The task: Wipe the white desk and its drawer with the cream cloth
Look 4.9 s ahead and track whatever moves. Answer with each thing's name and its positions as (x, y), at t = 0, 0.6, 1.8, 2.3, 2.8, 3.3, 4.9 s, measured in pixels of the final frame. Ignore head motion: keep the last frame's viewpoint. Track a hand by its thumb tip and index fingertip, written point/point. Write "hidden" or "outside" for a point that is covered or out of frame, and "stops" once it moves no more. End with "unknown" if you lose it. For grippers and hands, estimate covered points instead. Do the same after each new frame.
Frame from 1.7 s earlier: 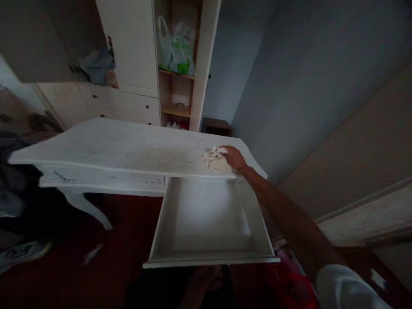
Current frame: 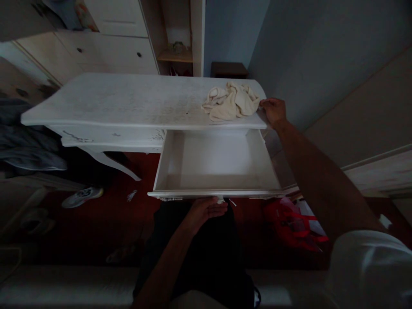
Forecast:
cream cloth: (230, 102) (230, 102) (230, 102) (230, 102) (210, 126) (188, 153) (232, 144)
white desk drawer: (216, 167) (216, 154) (212, 136) (201, 132) stops
left hand: (218, 198)/(221, 201) (218, 168)/(222, 175) (210, 133)/(213, 141) (141, 94)/(146, 99) (133, 103)/(138, 105) stops

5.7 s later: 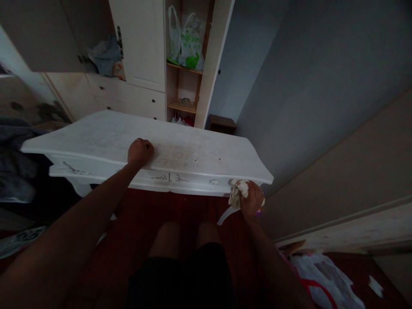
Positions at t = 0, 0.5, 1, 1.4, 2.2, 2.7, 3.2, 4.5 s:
cream cloth: (238, 192) (216, 211) (232, 159) (215, 152) (220, 153) stops
white desk drawer: (213, 182) (213, 182) (213, 182) (213, 182) (213, 182) (216, 185) (222, 197) (224, 220)
left hand: (149, 145)/(151, 147) (150, 145)/(150, 147) (149, 145)/(150, 147) (149, 146)/(151, 148) (151, 146)/(152, 147) (150, 147)/(152, 148) (150, 147)/(151, 147) (173, 143)/(173, 140)
right hand: (243, 190)/(245, 181) (221, 205)/(222, 196) (238, 156)/(246, 143) (211, 154)/(213, 143) (224, 186)/(217, 193) (216, 181)/(214, 185) (221, 198)/(219, 203) (221, 257)/(216, 263)

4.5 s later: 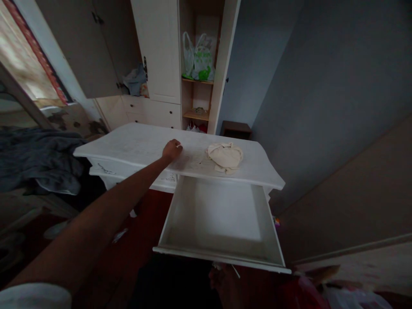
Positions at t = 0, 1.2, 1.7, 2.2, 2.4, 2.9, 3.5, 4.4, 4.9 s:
cream cloth: (225, 156) (216, 195) (206, 193) (234, 194) (251, 199) (250, 225) (237, 231) (204, 223) (221, 194)
left hand: (181, 149)/(182, 145) (211, 209)/(216, 190) (211, 198)/(202, 184) (237, 199)/(229, 185) (252, 203)/(249, 188) (261, 230)/(253, 216) (246, 251)/(238, 230) (202, 227)/(199, 210) (221, 198)/(215, 183)

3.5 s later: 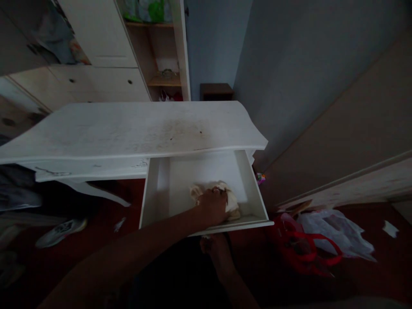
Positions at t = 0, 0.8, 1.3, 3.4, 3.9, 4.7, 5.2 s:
cream cloth: (222, 199) (189, 200) (203, 167) (182, 179) (177, 200) (162, 207) (195, 224)
white desk drawer: (201, 191) (209, 195) (210, 196) hidden hidden (219, 195) (211, 194)
left hand: (232, 214)/(224, 197) (187, 205)/(181, 189) (203, 172)/(195, 157) (182, 177)/(174, 164) (169, 209)/(174, 194) (141, 230)/(161, 203) (175, 244)/(199, 224)

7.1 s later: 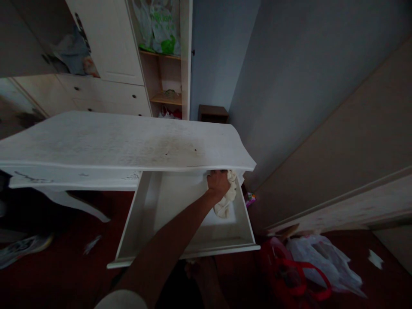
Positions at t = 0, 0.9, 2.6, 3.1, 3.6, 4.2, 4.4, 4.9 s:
cream cloth: (225, 195) (233, 222) hidden (156, 145) stops
white desk drawer: (187, 215) (188, 209) (195, 213) (193, 210) (192, 199) (193, 181) (193, 180) (192, 177)
left hand: (224, 180)/(224, 174) (243, 234)/(236, 225) unknown
right hand: (194, 248)/(191, 243) (198, 252)/(194, 255) (196, 256)/(186, 267) (198, 252)/(190, 256) (195, 221)/(188, 231) (197, 182)/(189, 189) (196, 176)/(188, 182) (190, 175)/(188, 184)

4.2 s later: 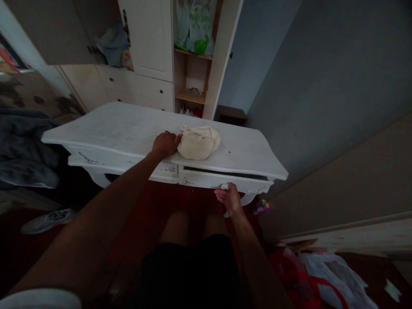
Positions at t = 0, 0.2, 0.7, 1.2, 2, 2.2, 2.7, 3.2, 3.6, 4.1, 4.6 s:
left hand: (182, 135)/(175, 141) (182, 135)/(175, 142) (180, 132)/(175, 140) (186, 143)/(186, 137) (260, 192)/(258, 181) (260, 193)/(262, 186) (260, 194)/(258, 181) (261, 194)/(254, 177) (265, 197)/(265, 190) (246, 201)/(252, 199) (202, 180)/(202, 183)
right hand: (229, 183)/(220, 187) (227, 176)/(219, 181) (223, 175)/(219, 183) (237, 154)/(235, 155) stops

